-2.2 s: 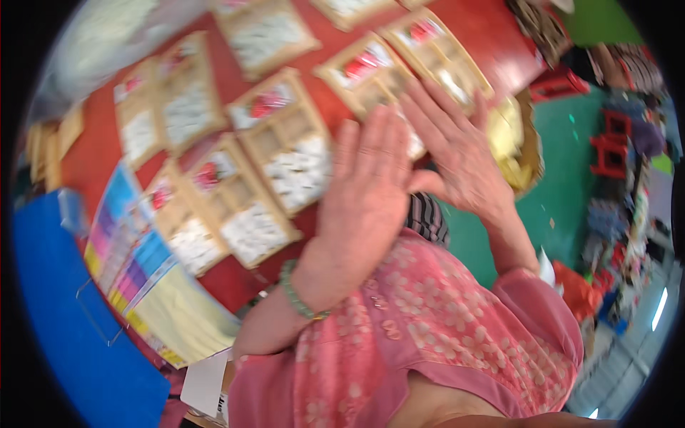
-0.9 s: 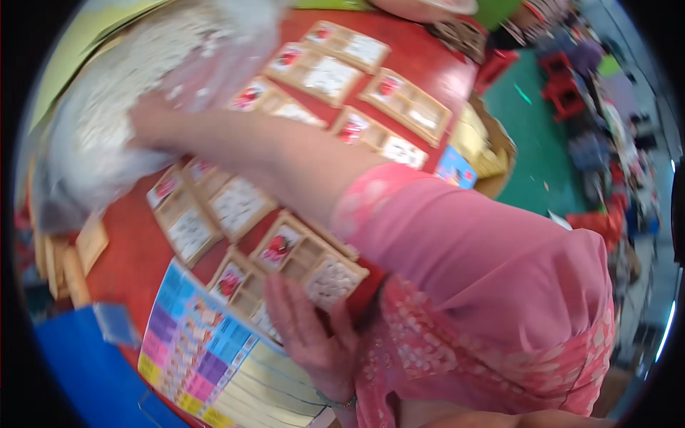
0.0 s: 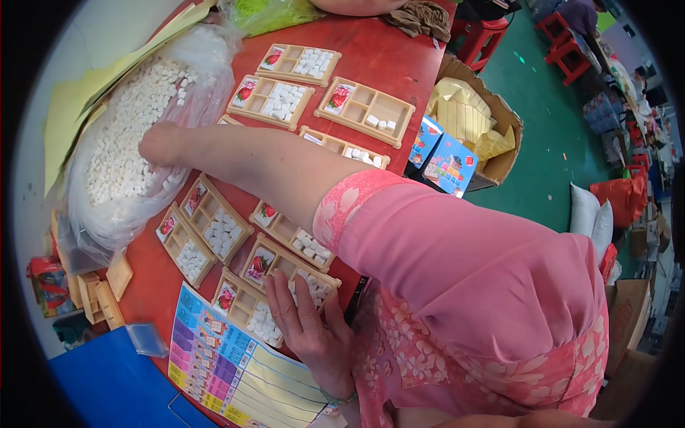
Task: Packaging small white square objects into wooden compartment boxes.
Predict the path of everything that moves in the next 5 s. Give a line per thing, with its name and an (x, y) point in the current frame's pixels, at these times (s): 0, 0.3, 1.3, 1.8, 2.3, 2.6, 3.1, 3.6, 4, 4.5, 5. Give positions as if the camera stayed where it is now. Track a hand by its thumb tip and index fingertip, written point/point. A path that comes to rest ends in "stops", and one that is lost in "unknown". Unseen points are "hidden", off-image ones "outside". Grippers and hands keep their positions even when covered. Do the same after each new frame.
handful of white square pieces: hidden hidden (365, 99) (380, 119) (380, 116) (383, 113) (394, 49) (330, 69) hidden hidden hidden
left hand: (324, 299)/(298, 277) (336, 284)/(307, 264) (394, 140)/(350, 105) (390, 141)/(355, 109) (391, 140)/(356, 104) (394, 144)/(359, 106) (405, 135)/(371, 91) (397, 124)/(385, 108) (380, 119)/(382, 116) (352, 107)/(345, 100) (318, 117)/(330, 109)
right hand: (149, 159)/(151, 152) (142, 156)/(152, 143) (339, 90)/(341, 92) (349, 85)/(347, 91) (356, 79)/(350, 92) (367, 59)/(357, 76) (383, 48)/(377, 68) (309, 51)/(305, 76) (132, 80)/(146, 79) (385, 93)/(369, 86) (395, 145)/(376, 104)

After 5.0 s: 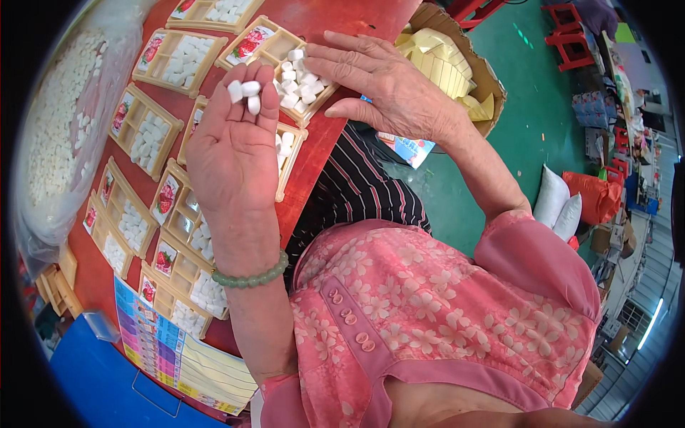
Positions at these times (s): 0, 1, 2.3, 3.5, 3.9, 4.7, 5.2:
small bunch of white square pieces: (246, 94) (294, 104) (242, 124) hidden hidden hidden hidden
left hand: (217, 84)/(239, 68) (290, 113)/(281, 104) (231, 118)/(235, 106) (272, 114)/(265, 89) (290, 105)/(281, 78) (289, 105)/(281, 74) (283, 116)/(290, 72)
right hand: (330, 114)/(308, 57) (330, 153)/(299, 80) unknown

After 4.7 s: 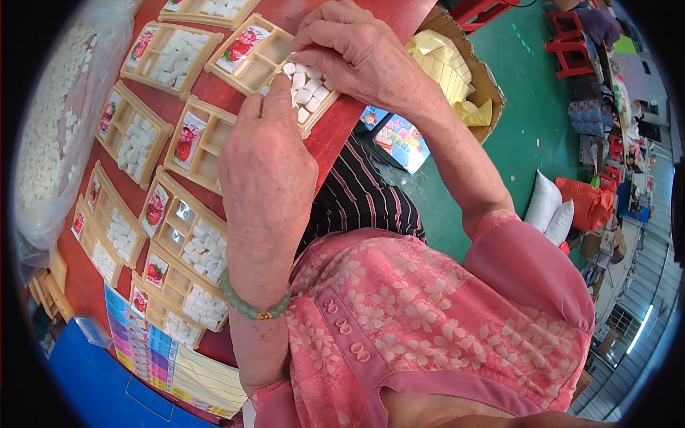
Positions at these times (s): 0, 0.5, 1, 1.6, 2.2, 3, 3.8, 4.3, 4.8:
left hand: (287, 112)/(280, 78) (280, 124)/(289, 76) (276, 127)/(289, 79) (279, 128)/(286, 83) (277, 130)/(285, 82) (269, 113)/(258, 76) (264, 121)/(258, 101) (271, 114)/(272, 84) (269, 121)/(275, 87)
right hand: (305, 59)/(301, 47) (299, 46)/(314, 49) (287, 50)/(309, 52) (298, 58)/(307, 53) (291, 51)/(297, 47) (293, 82)/(278, 47) (298, 148)/(271, 69) (296, 123)/(281, 74) (299, 130)/(283, 79)

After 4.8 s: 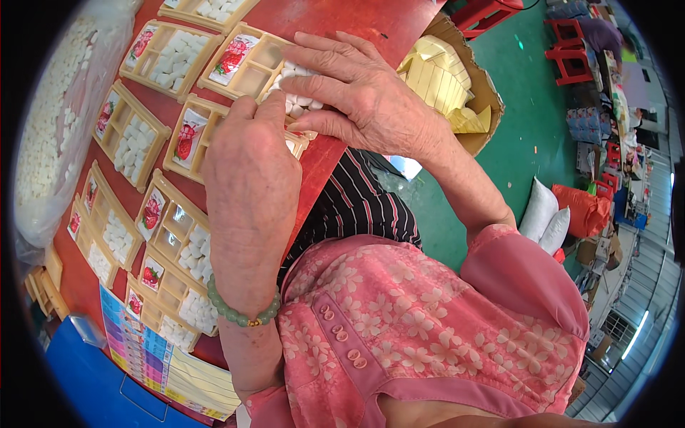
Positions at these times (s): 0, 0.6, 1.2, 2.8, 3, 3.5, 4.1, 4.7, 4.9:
small bunch of white square pieces: hidden hidden hidden (299, 212) (327, 211) (327, 202) hidden hidden hidden
single white square piece: hidden hidden hidden hidden hidden (333, 181) (354, 70) (336, 70) (338, 72)
left hand: (268, 125)/(276, 91) (268, 130)/(274, 90) (246, 116)/(242, 91) (277, 193)/(292, 153) (312, 187)/(326, 145) (303, 170)/(334, 133) (336, 176)/(333, 163) (317, 137)/(308, 137) (309, 140)/(306, 135)
right hand: (299, 135)/(284, 83) (300, 160)/(279, 66) (306, 173)/(284, 56) (369, 112)/(353, 79) (347, 196)/(332, 172) (348, 191)/(334, 174) (359, 79)/(356, 72) (353, 69)/(346, 62) (353, 66)/(349, 61)

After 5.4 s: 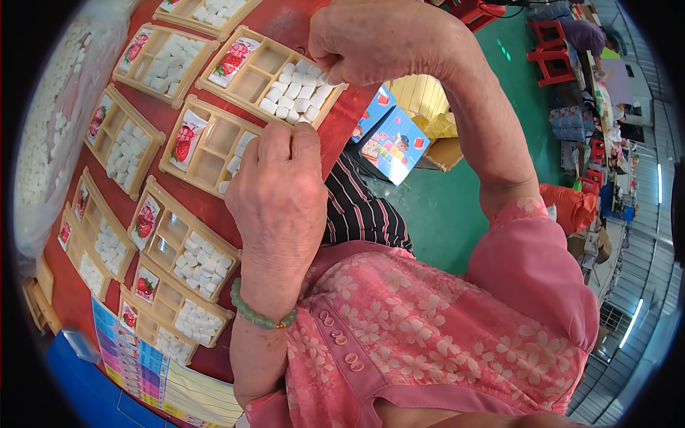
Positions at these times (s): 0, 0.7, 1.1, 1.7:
right hand: (344, 64)/(354, 60) (338, 78)/(341, 73) (338, 87)/(341, 80) (335, 173)/(305, 82)

